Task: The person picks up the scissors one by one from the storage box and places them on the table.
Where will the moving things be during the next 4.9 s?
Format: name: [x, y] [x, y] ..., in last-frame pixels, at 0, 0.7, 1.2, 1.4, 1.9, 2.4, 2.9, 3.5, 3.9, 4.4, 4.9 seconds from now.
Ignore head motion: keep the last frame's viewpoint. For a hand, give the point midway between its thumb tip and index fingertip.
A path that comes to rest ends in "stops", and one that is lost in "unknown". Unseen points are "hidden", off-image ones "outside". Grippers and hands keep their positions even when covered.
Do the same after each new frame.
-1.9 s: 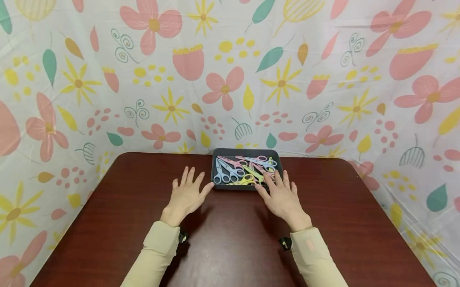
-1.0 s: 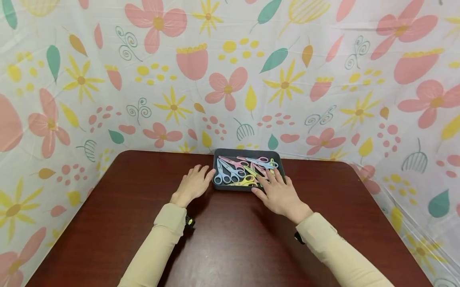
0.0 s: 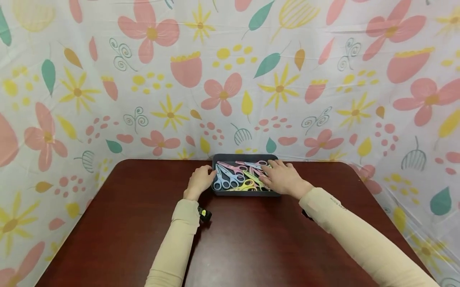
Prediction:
pink scissors: [257, 175] [257, 175] [263, 177] [263, 177] [263, 176] [265, 177] [270, 175] [272, 187] [288, 189] [304, 201] [319, 219]
right hand: [268, 173] [275, 173] [278, 181] [277, 181] [279, 185] [282, 184] [288, 182] [290, 196] [304, 202] [319, 213] [333, 232]

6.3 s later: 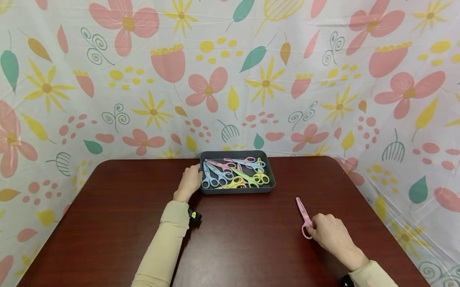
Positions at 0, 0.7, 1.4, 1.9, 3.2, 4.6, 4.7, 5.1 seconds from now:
right hand: [320, 230] [315, 218] [293, 187] [280, 176] [269, 167] stops

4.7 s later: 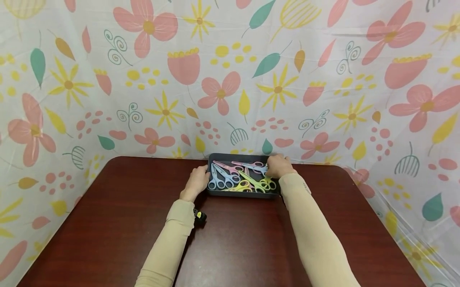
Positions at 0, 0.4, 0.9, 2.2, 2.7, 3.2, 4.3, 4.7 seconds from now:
light blue scissors: [256, 167] [259, 166] [265, 164] [267, 162] [263, 164] [267, 164] [297, 211] [296, 219]
right hand: [277, 173] [278, 171] [283, 169] [287, 167] [284, 171] [287, 176] [315, 226] [311, 233]

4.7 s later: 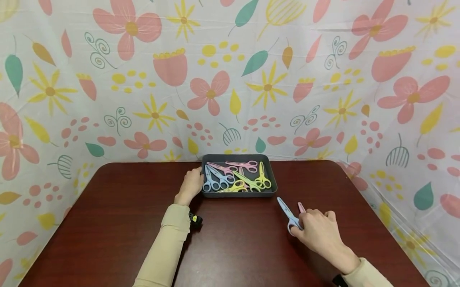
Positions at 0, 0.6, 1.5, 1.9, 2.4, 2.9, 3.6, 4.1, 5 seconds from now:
light blue scissors: [291, 217] [289, 219] [283, 222] [283, 222] [283, 227] stops
right hand: [307, 229] [303, 229] [297, 235] [297, 235] [298, 228] [291, 206] [270, 183] [266, 185] [264, 185]

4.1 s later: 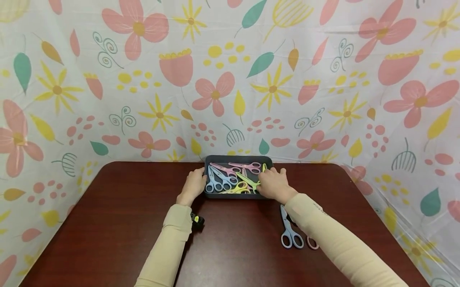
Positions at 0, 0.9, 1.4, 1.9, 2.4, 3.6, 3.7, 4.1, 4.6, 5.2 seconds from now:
light green scissors: [252, 183] [250, 183] [249, 181] [253, 178] [255, 177] [259, 193] [260, 196] [261, 206] [263, 212] [275, 218]
right hand: [269, 187] [267, 187] [266, 186] [269, 186] [270, 185] [274, 205] [275, 208] [276, 218] [276, 227] [286, 233]

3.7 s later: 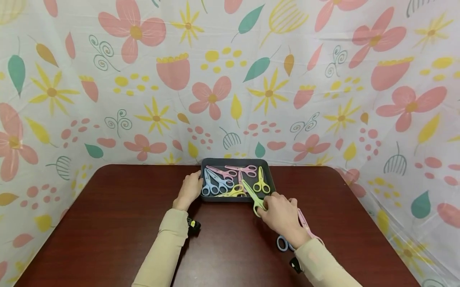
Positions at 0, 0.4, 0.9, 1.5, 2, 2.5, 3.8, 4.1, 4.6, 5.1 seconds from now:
light green scissors: [256, 199] [257, 209] [259, 216] [271, 221] [264, 226] [261, 228] stops
right hand: [271, 211] [272, 221] [272, 230] [282, 236] [275, 239] [271, 241] [271, 232] [265, 226] [259, 213] [251, 192]

